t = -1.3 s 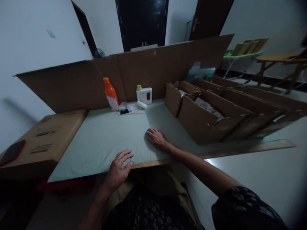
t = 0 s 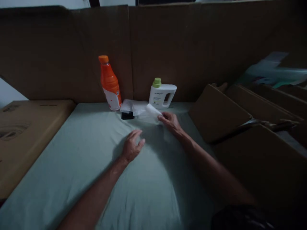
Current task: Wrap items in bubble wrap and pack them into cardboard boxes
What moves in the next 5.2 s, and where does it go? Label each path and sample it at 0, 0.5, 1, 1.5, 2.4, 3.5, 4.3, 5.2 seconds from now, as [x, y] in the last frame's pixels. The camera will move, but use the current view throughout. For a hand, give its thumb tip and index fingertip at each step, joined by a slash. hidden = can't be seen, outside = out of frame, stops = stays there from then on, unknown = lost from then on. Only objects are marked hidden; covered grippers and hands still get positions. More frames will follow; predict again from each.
bubble wrap sheet: [153, 112] [141, 139] [148, 138] [151, 138] [149, 168] [158, 167] [142, 96] [156, 106]
left hand: [143, 140]/[142, 131] [137, 134]/[134, 128] [131, 130]/[133, 142] [146, 145]/[146, 145] [135, 181]/[140, 170] [139, 155]/[136, 149] [128, 104]/[128, 98] [146, 169]/[146, 155]
right hand: [157, 116]/[157, 119] [154, 130]/[153, 126] [154, 130]/[149, 134] [158, 126]/[157, 132] [150, 136]/[153, 137] [155, 145]/[150, 147] [153, 135]/[149, 135] [152, 166]/[151, 157]

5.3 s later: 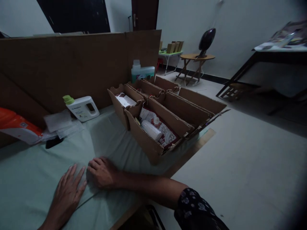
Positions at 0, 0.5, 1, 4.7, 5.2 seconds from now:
bubble wrap sheet: [152, 130] [152, 130] [146, 128] [63, 116] [63, 116]
left hand: [83, 183]/[85, 169] [109, 210]/[115, 193] [108, 208]/[114, 192] [89, 141]/[90, 138] [88, 141]/[91, 138]
right hand: [90, 181]/[89, 172] [144, 149]/[138, 147] [149, 130]/[147, 129] unknown

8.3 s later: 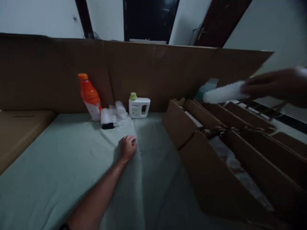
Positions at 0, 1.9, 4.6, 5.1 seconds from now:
bubble wrap sheet: [224, 93] [109, 108] stops
left hand: [133, 142]/[137, 141] [133, 145]/[134, 144] [147, 168]/[143, 164] [145, 169]/[141, 165]

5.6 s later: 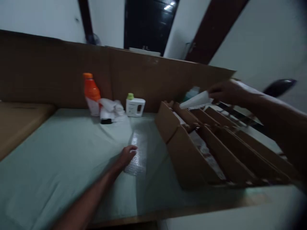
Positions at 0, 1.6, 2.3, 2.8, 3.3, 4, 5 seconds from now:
bubble wrap sheet: [138, 153] [111, 105] stops
bubble wrap sheet: [196, 100] [109, 117] [111, 122] [118, 120] [119, 118] [118, 121] [118, 121]
left hand: [135, 153]/[137, 149] [107, 117]/[104, 110] [98, 126]/[98, 122] [108, 119]/[106, 112] [119, 126]/[121, 122] [86, 220]/[96, 205] [126, 228]/[136, 207]
right hand: [208, 88]/[208, 96] [129, 133]/[128, 128] [125, 134]/[124, 129] [121, 133]/[124, 124] [123, 135]/[122, 127] [119, 138]/[116, 135] [162, 214]/[156, 198]

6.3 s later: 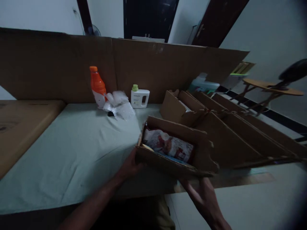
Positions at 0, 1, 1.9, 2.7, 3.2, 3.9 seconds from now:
cardboard box with printed packets: [173, 150] [95, 126] [93, 125] [86, 124] stops
bubble wrap sheet: [126, 111] [126, 111] [126, 111] [145, 134] [145, 136] [131, 161]
left hand: [146, 163]/[144, 148] [88, 142]/[82, 136] [84, 145]/[78, 138] [71, 143]/[69, 137] [98, 166]/[81, 151] [128, 185]/[127, 181]
right hand: [181, 175]/[186, 172] [119, 147]/[119, 133] [156, 128]/[157, 123] [141, 140]/[141, 129] [153, 134]/[150, 132] [141, 139]/[139, 130]

